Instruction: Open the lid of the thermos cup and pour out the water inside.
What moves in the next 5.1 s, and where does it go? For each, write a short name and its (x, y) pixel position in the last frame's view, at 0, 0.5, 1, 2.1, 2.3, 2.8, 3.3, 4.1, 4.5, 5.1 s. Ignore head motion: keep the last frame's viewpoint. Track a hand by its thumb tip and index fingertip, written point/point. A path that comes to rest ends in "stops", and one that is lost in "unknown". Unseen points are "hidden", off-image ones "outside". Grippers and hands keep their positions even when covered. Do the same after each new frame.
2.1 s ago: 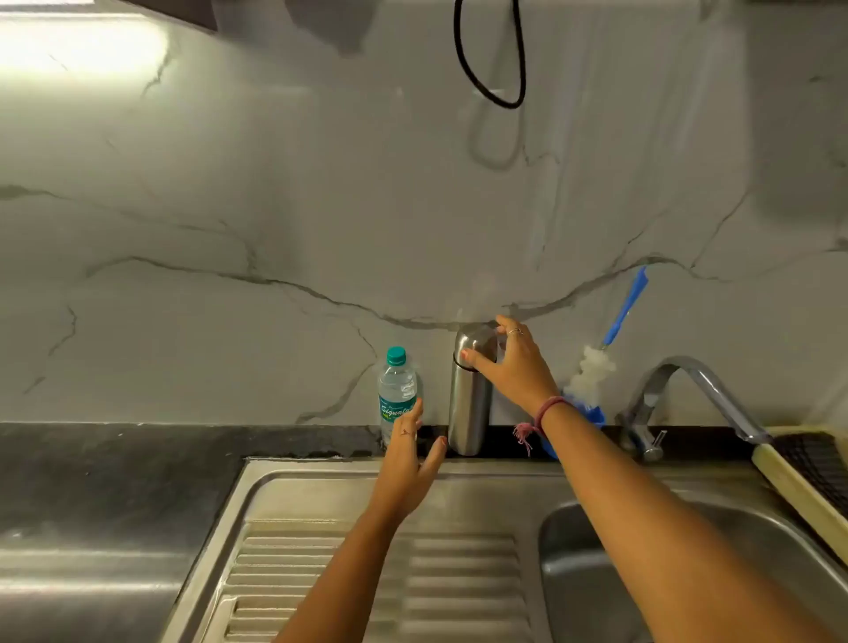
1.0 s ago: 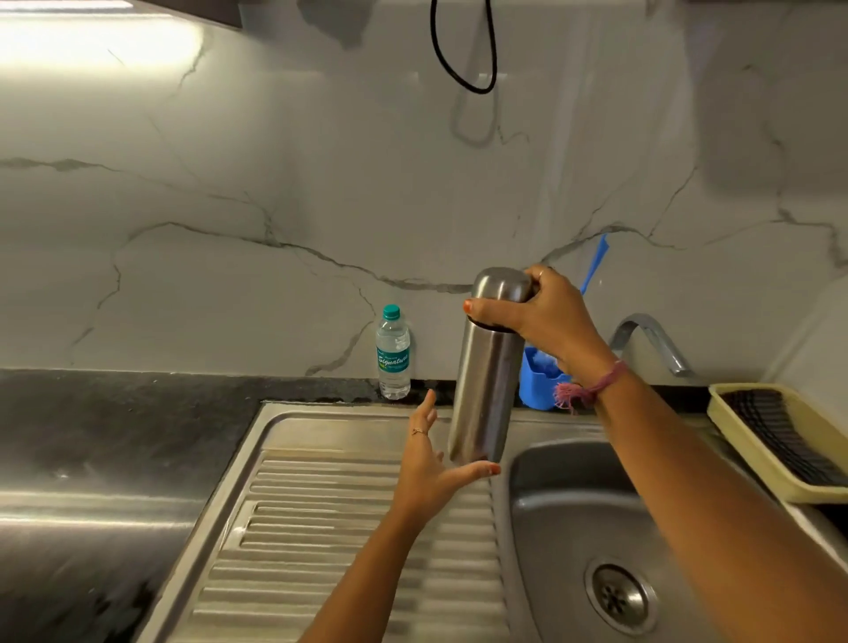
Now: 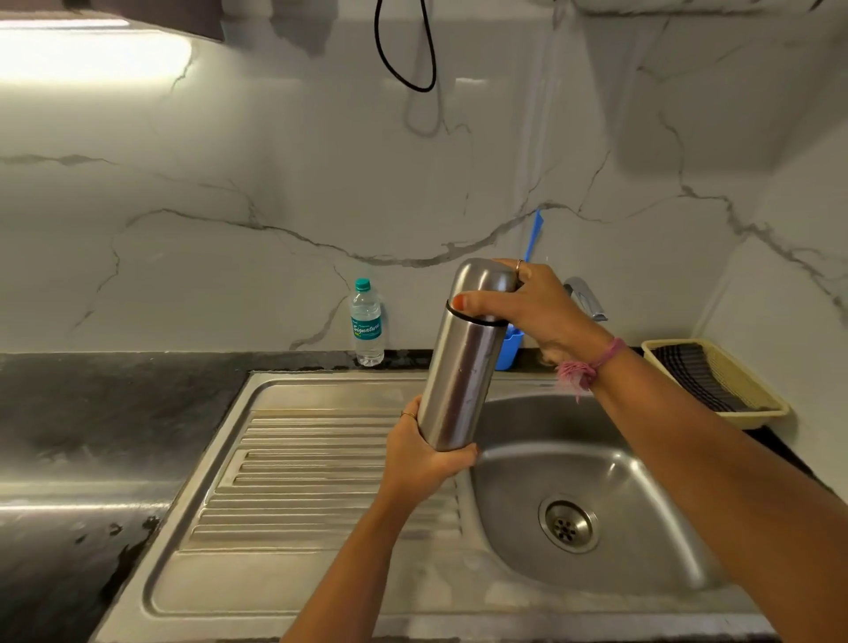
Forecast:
stainless steel thermos body: (458, 381) (447, 394) (420, 400) (382, 415) (382, 413) (354, 416) (349, 422) (357, 425) (357, 419) (363, 415)
steel thermos cup lid: (482, 286) (464, 298) (438, 313) (394, 326) (400, 281) (420, 450) (415, 519) stops
black thermos stopper: hidden hidden hidden hidden (406, 333) (369, 338) (365, 347) (351, 350) (357, 334) (370, 328)
left hand: (482, 453)/(443, 395) (463, 471)/(435, 409) (434, 472)/(410, 415) (395, 485)/(372, 427) (385, 484)/(362, 428) (361, 481)/(336, 432) (354, 488)/(330, 438) (361, 486)/(332, 434) (356, 482)/(329, 425) (361, 482)/(337, 425)
right hand: (459, 296)/(470, 273) (457, 317)/(472, 310) (412, 315)/(427, 300) (392, 343)/(388, 315) (406, 306)/(385, 267) (417, 482)/(414, 428) (422, 549)/(410, 497) (319, 330)/(355, 341) (328, 326)/(358, 335) (338, 323)/(360, 325)

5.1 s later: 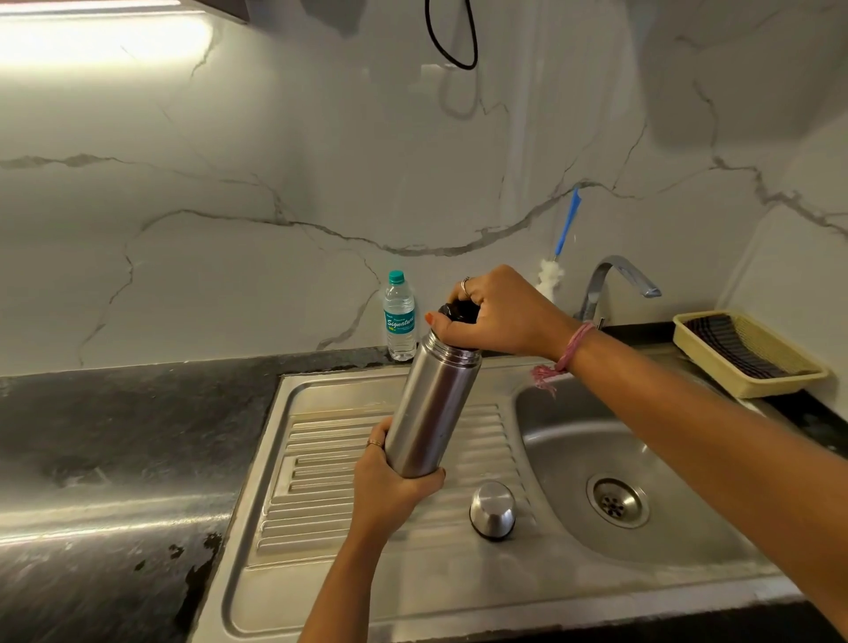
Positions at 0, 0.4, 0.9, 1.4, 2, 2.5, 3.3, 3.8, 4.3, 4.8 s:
stainless steel thermos body: (431, 410) (433, 402) (444, 399) (443, 397) (441, 394) (442, 398) (423, 399) (404, 411) (396, 419) (398, 416)
black thermos stopper: (458, 318) (454, 307) (461, 298) (462, 305) (460, 300) (460, 306) (473, 291) (485, 368) (483, 446) (479, 453)
left hand: (447, 478)/(409, 422) (450, 462)/(405, 415) (466, 466)/(423, 416) (466, 463)/(426, 415) (464, 456)/(425, 409) (465, 461)/(425, 413) (446, 472)/(407, 428) (433, 481)/(394, 441) (428, 485)/(386, 451) (428, 484)/(388, 447)
right hand: (427, 315)/(444, 316) (423, 298)/(456, 302) (428, 298)/(445, 297) (466, 310)/(426, 277) (452, 320)/(440, 293) (459, 327)/(431, 292) (483, 307)/(459, 274) (484, 383)/(480, 357) (475, 465)/(481, 435) (475, 475)/(480, 436)

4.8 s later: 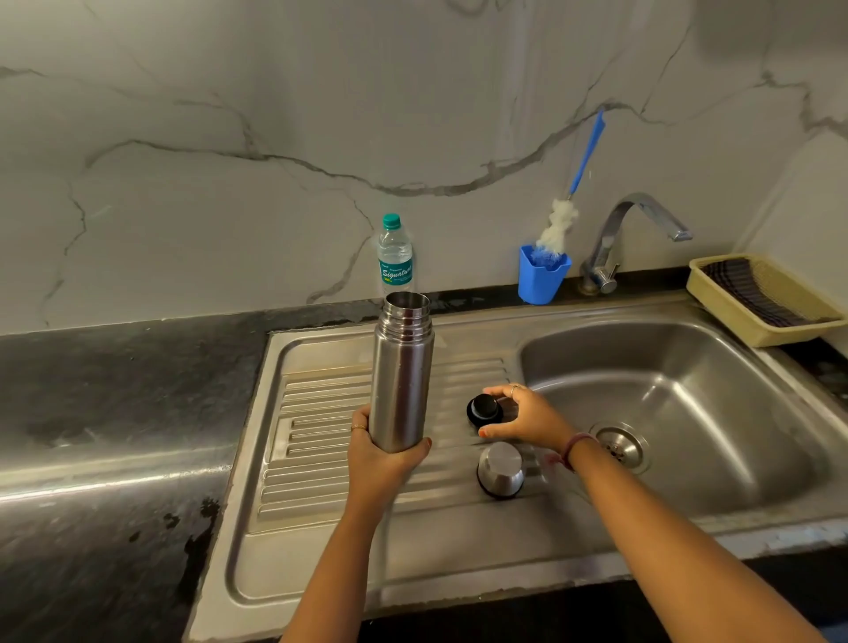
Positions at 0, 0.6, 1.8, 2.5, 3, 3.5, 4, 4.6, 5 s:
stainless steel thermos body: (400, 378) (435, 361) (732, 388) (735, 391) (774, 363) (776, 338) (765, 345) (768, 331) (772, 305)
left hand: (436, 448)/(390, 410) (465, 442)/(423, 398) (653, 443)/(633, 422) (586, 439)/(584, 429) (589, 439)/(588, 428) (592, 436)/(590, 425) (603, 441)/(598, 430) (611, 443)/(610, 432) (611, 439)/(610, 429)
right hand: (483, 434)/(486, 393) (493, 398)/(494, 359) (719, 405)/(717, 366) (732, 417)/(722, 368) (766, 378)/(742, 336) (754, 346)/(733, 329) (753, 359)/(719, 340) (762, 352)/(723, 328) (761, 324)/(729, 305)

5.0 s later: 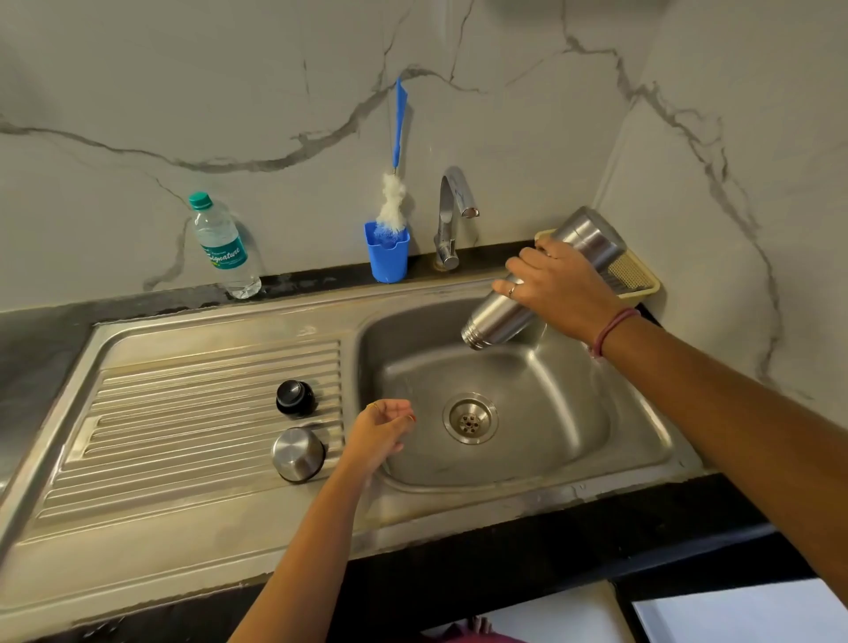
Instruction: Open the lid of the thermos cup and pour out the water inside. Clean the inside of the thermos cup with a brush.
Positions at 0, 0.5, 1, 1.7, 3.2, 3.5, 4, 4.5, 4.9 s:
stainless steel thermos body: (543, 281) (551, 277) (563, 297) (498, 338) (382, 328) (378, 326) (376, 330) (382, 338) (377, 357)
blue and white bottle brush: (394, 184) (394, 184) (394, 184) (394, 184) (394, 184) (391, 183) (380, 138) (389, 76) (438, 217)
left hand: (410, 418)/(411, 408) (411, 416)/(412, 405) (417, 411)/(417, 402) (441, 342)/(422, 331) (409, 319)/(377, 299) (405, 317)/(374, 300) (405, 320)/(370, 302) (412, 328)/(376, 305) (407, 352)/(373, 323)
right hand: (535, 300)/(508, 282) (551, 293)/(522, 270) (569, 306)/(535, 284) (478, 359)/(502, 305) (398, 131)/(403, 74) (382, 140)/(397, 133) (372, 93)/(371, 94) outside/(372, 5) (452, 124)/(447, 179)

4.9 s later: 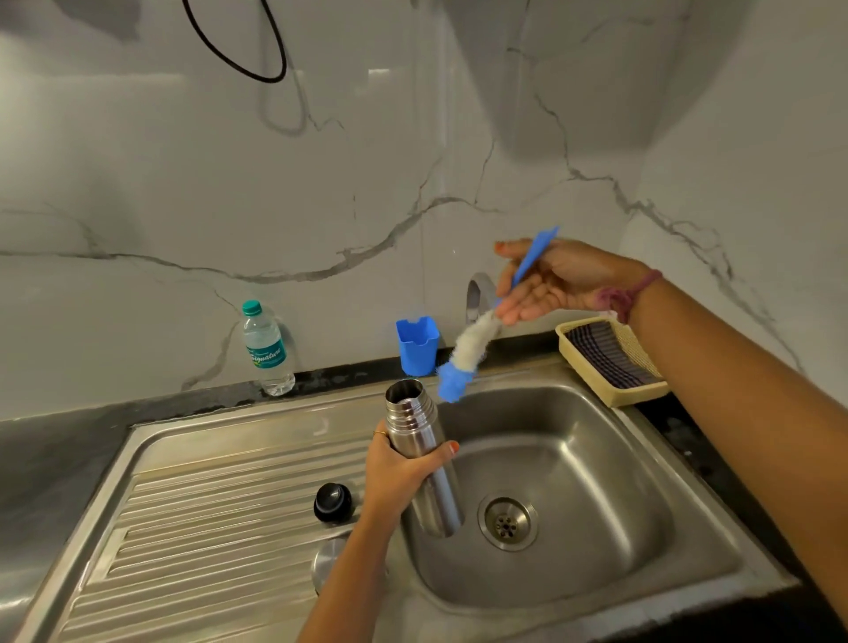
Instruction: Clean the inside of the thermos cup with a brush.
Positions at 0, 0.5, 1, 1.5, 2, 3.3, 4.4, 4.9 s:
stainless steel thermos body: (424, 459) (442, 456) (466, 457) (462, 468) (461, 469) (498, 395) (492, 390) (489, 392)
blue and white bottle brush: (485, 325) (570, 402) (605, 437) (632, 400) (620, 407) (598, 406) (590, 416) (586, 417)
left hand: (455, 453)/(418, 423) (475, 450)/(434, 419) (497, 456)/(456, 423) (493, 465)/(452, 432) (491, 468)/(452, 432) (527, 404)/(487, 348) (521, 395)/(475, 339) (518, 400)/(480, 348)
right hand: (498, 250)/(496, 295) (608, 425)/(594, 397) (650, 471)/(631, 459) (662, 440)/(645, 445) (653, 444)/(649, 443) (621, 430)/(612, 450) (612, 435)/(601, 446) (609, 438)/(598, 450)

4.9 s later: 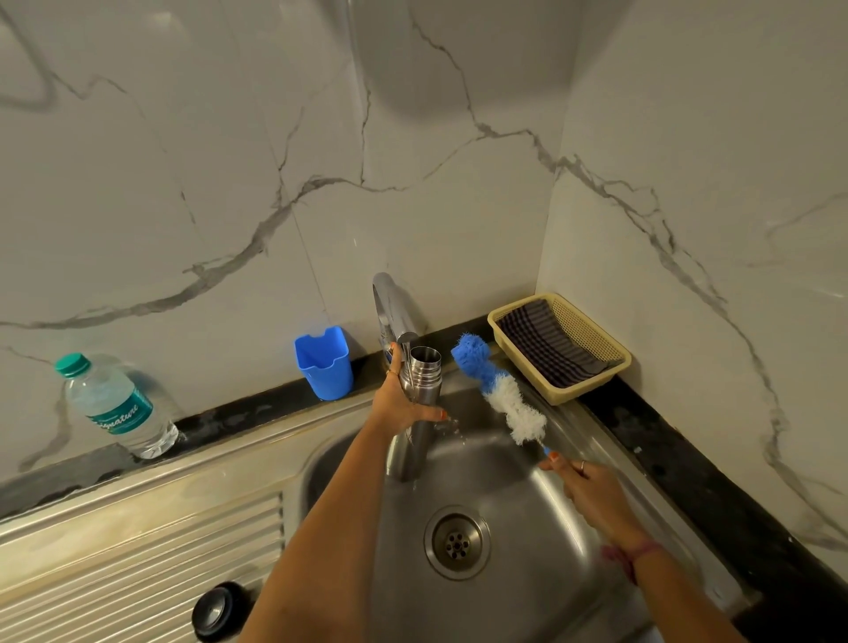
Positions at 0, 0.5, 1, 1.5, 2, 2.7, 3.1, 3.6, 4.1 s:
stainless steel thermos body: (416, 411) (406, 431) (398, 437) (397, 438) (394, 438) (387, 440) (389, 433) (389, 445) (392, 430)
blue and white bottle brush: (527, 424) (539, 424) (559, 404) (544, 370) (499, 330) (467, 330) (473, 338) (467, 344) (441, 357)
left hand: (448, 419)/(402, 356) (432, 454)/(398, 402) (423, 460)/(395, 413) (424, 460)/(398, 408) (417, 460)/(393, 405) (409, 463)/(386, 415) (414, 458)/(390, 408) (412, 463)/(395, 412) (418, 451)/(397, 399)
right hand: (552, 454)/(541, 469) (573, 448)/(561, 460) (617, 427)/(599, 427) (599, 352)/(591, 364) (535, 294)/(516, 297) (500, 297)/(493, 299) (500, 308)/(521, 316) (523, 296)/(490, 300) (467, 321)/(475, 316)

